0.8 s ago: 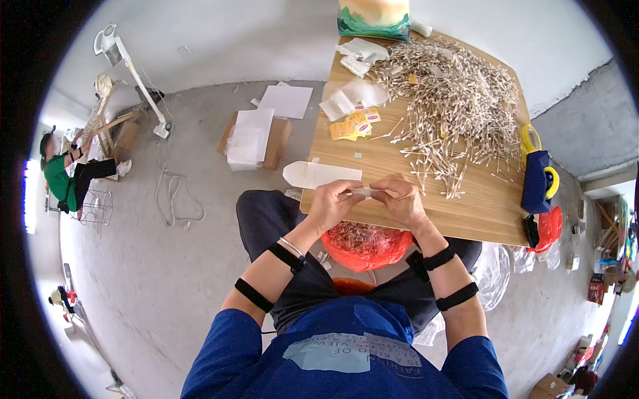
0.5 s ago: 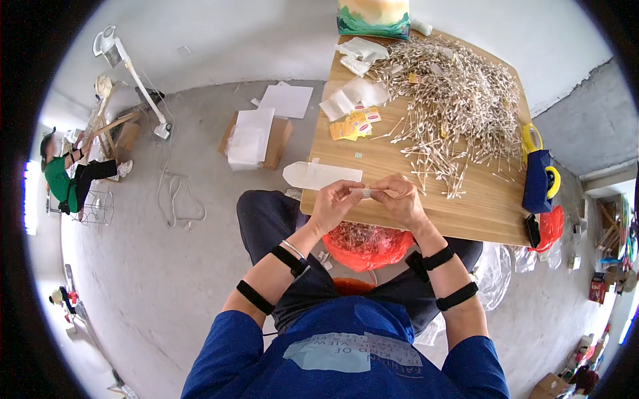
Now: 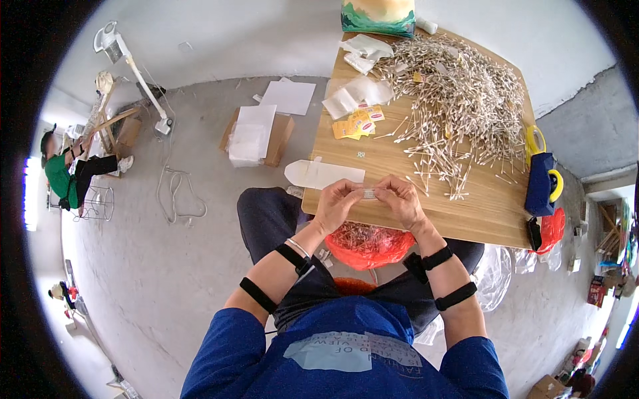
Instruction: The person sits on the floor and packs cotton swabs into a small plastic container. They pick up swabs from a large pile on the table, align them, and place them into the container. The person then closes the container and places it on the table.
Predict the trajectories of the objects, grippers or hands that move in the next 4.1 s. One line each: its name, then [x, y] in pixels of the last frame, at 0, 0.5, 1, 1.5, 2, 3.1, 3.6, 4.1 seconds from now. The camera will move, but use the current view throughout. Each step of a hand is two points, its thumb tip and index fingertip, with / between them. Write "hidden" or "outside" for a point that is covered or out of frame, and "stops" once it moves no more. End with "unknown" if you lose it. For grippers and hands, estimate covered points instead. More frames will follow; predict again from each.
left hand: [361, 191]/[363, 191] [364, 187]/[365, 189] [359, 184]/[366, 182] [364, 193]/[361, 183] [360, 197]/[362, 192] [357, 200]/[362, 191] stops

